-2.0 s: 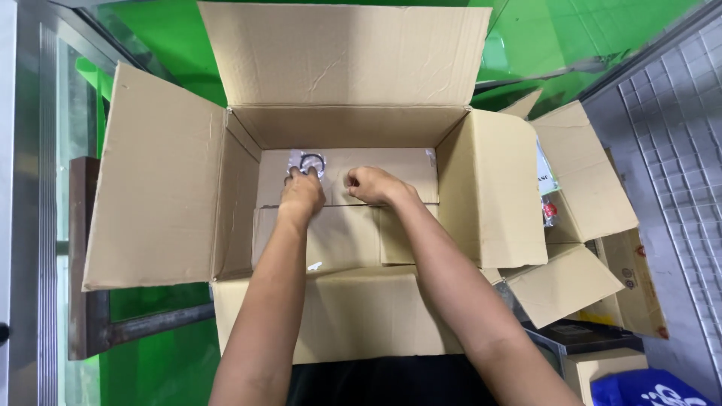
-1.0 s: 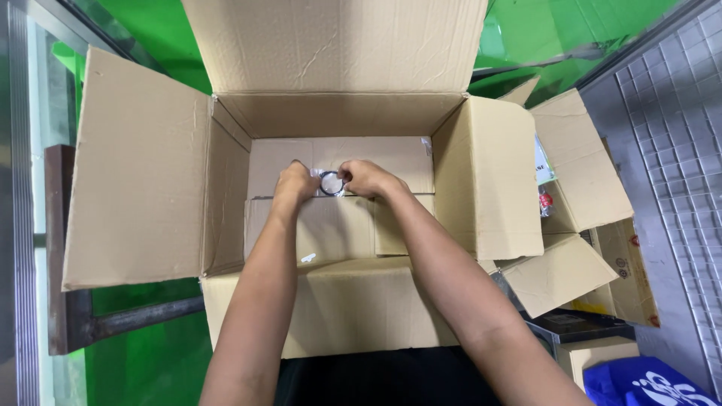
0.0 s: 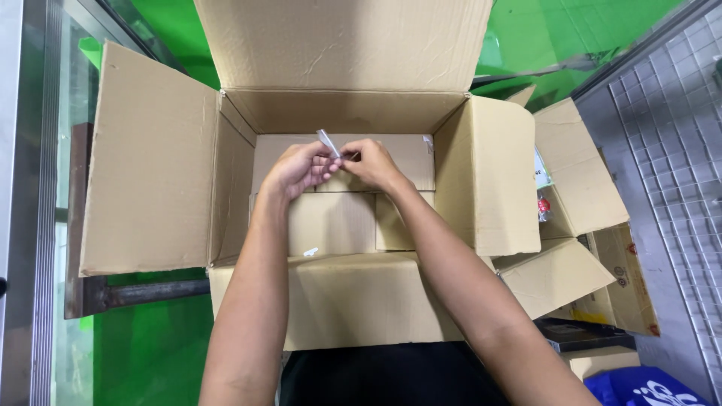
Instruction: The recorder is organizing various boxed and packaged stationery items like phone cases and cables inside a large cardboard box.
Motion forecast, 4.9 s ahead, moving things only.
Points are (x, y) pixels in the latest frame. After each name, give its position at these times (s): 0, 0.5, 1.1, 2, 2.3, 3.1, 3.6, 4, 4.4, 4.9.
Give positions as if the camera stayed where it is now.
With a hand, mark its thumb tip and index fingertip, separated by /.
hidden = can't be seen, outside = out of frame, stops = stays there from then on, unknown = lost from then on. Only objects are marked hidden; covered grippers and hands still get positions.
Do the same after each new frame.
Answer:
small clear zip bag with ring: (329, 147) (355, 157) (424, 167) (603, 199) (588, 195) (509, 200) (515, 196) (506, 183) stops
large open cardboard box: (342, 180) (342, 180) (342, 180) (342, 180) (342, 180) (342, 180) (342, 180) (342, 180) (342, 180) (351, 197)
left hand: (325, 144)/(336, 155) (335, 149)/(339, 153) (409, 168)/(409, 166) (604, 207)/(591, 177) (599, 219)/(595, 194) (523, 209)/(506, 196) (521, 209)/(506, 192) (574, 191)/(567, 175) (602, 177)/(599, 156) (490, 234)/(474, 221)
right hand: (340, 165)/(338, 158) (364, 164)/(364, 172) (440, 181)/(433, 174) (605, 218)/(601, 203) (580, 209)/(578, 201) (506, 205)/(502, 202) (515, 209)/(510, 201) (544, 201)/(535, 196) (577, 189)/(569, 180) (490, 224)/(523, 177)

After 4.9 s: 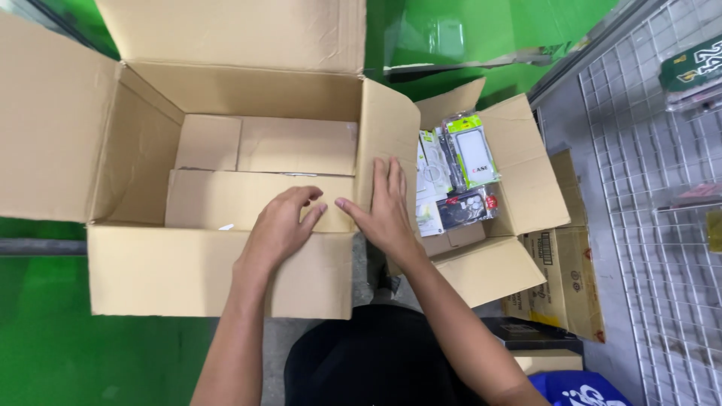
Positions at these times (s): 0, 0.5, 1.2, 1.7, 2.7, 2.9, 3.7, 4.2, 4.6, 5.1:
large open cardboard box: (248, 169) (247, 167) (244, 178) (244, 180) (247, 191) (245, 183) (251, 180) (249, 191) (246, 192) (251, 199)
left hand: (322, 207)/(317, 194) (306, 256)/(303, 230) (267, 291)/(277, 268) (151, 231)/(104, 216) (120, 205)/(44, 170) (119, 196)/(48, 164) (137, 192)/(67, 153) (133, 187)/(79, 144) (127, 185)/(82, 136) (140, 182)/(81, 137)
right hand: (341, 200)/(377, 159) (356, 187)/(376, 143) (339, 232)/(368, 173) (232, 216)/(237, 177) (175, 293)/(176, 251) (179, 280)/(181, 239) (153, 248)/(170, 231) (275, 172)/(273, 142) (314, 194)/(295, 145) (324, 178)/(320, 133)

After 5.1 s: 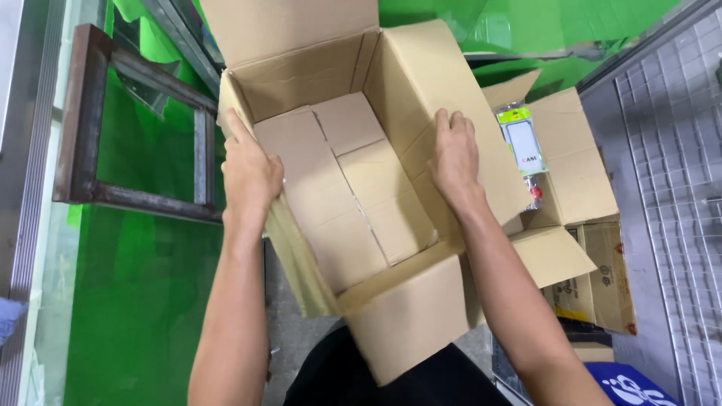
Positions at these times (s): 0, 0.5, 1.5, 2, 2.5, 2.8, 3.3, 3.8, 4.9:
large open cardboard box: (344, 180) (361, 180) (351, 147) stops
phone case in lime-green package: (522, 141) (522, 141) (522, 141) (522, 141) (522, 141) (522, 141) (522, 141) (522, 141) (594, 117)
left hand: (270, 156)/(223, 108) (321, 215)/(292, 206) (370, 225)/(355, 208) (373, 182)/(363, 181) (357, 187)/(346, 180) (397, 176)/(393, 162) (535, 156)/(538, 134) (562, 173)/(559, 157) (536, 170)/(545, 177)
right hand: (440, 155)/(445, 110) (444, 123)/(431, 93) (381, 236)/(354, 211) (397, 208)/(397, 181) (408, 173)/(417, 166) (420, 172)/(424, 158) (543, 156)/(545, 143) (578, 173)/(575, 170) (540, 170)/(531, 173)

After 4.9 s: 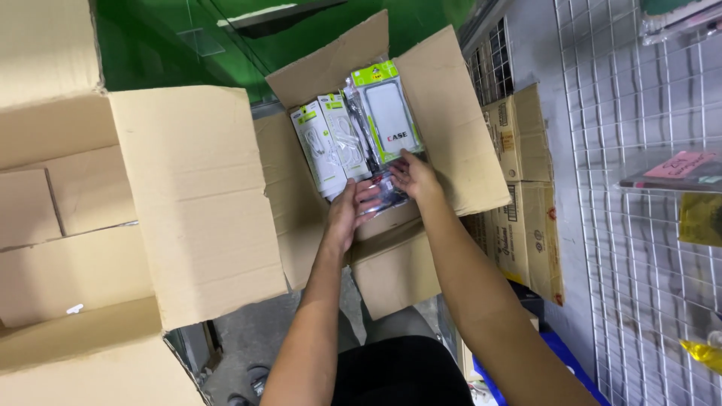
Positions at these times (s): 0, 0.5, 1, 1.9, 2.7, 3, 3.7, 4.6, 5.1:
phone case in lime-green package: (388, 112) (362, 160) (320, 180) (335, 192) (273, 175) (162, 192) outside outside outside
black phone case in bag with red NEW label: (381, 192) (381, 192) (381, 192) (384, 188) (327, 204) (231, 204) outside outside outside
left hand: (351, 180)/(371, 183) (357, 189)/(357, 186) (319, 216)/(319, 209) (331, 220)/(332, 215) (275, 242)/(267, 225) (214, 279)/(154, 241) outside outside outside
right hand: (403, 150)/(399, 153) (376, 200)/(371, 199) (390, 215)/(382, 213) (376, 199)/(380, 203) (346, 207)/(356, 200) (246, 210)/(256, 195) outside outside (27, 230)/(35, 213)

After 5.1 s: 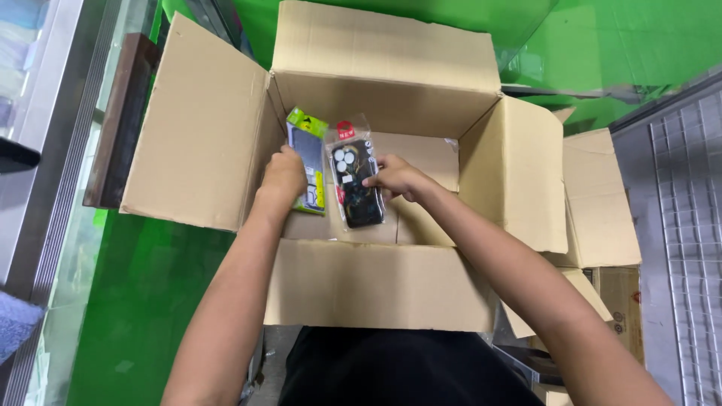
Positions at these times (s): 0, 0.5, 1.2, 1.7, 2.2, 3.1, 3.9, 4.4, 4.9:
phone case in lime-green package: (307, 161) (306, 172) (310, 166) (308, 164) (310, 164) (310, 159) (308, 158) (331, 176) (331, 176)
black phone case in bag with red NEW label: (355, 177) (370, 174) (369, 184) (368, 176) (358, 168) (351, 159) (349, 164) (371, 174) (371, 174)
left hand: (296, 175)/(286, 158) (328, 201)/(334, 187) (310, 218)/(328, 154) (312, 182)/(316, 149) (312, 201)/(324, 152) (317, 181)/(320, 146) (325, 197)/(327, 150) (415, 206)/(412, 184) (532, 200)/(523, 177)
right hand: (364, 183)/(364, 174) (378, 175)/(389, 154) (382, 182)/(389, 162) (380, 176)/(388, 169) (366, 221)/(351, 168) (358, 205)/(339, 160) (359, 208)/(354, 161) (428, 203)/(432, 182) (532, 198)/(549, 177)

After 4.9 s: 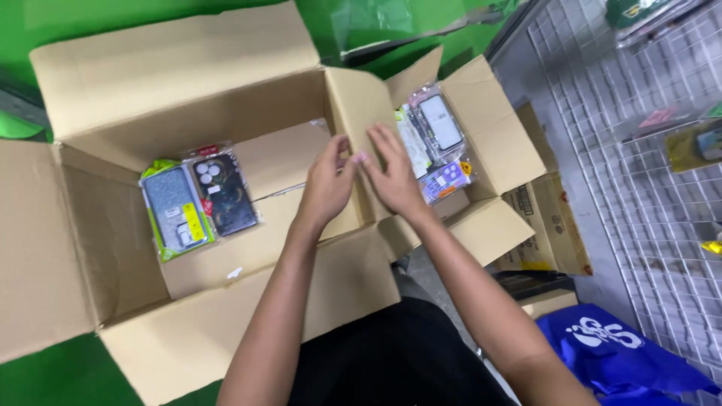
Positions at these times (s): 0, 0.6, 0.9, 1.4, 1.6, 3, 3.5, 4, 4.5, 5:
smoky grey phone case in clear bag: hidden hidden hidden hidden hidden (519, 105) (482, 65) (339, 117) (222, 164) (213, 183)
purple phone case in orange-trimmed bag: (444, 180) (444, 180) (444, 180) (458, 177) (453, 181) hidden (460, 174) stops
left hand: (358, 159)/(346, 138) (384, 145)/(374, 118) (456, 134)/(455, 110) (455, 169)/(452, 165) (446, 170)/(446, 170) (517, 143)/(508, 128) (478, 142)/(461, 117) (323, 161)/(312, 136) (213, 200)/(198, 184) (217, 209)/(204, 195)
right hand: (362, 156)/(372, 128) (383, 149)/(382, 129) (440, 138)/(447, 117) (471, 164)/(473, 156) (470, 163)/(473, 154) (522, 129)/(502, 131) (479, 117)/(464, 106) (376, 146)/(355, 136) (252, 191)/(248, 168) (233, 192)/(237, 183)

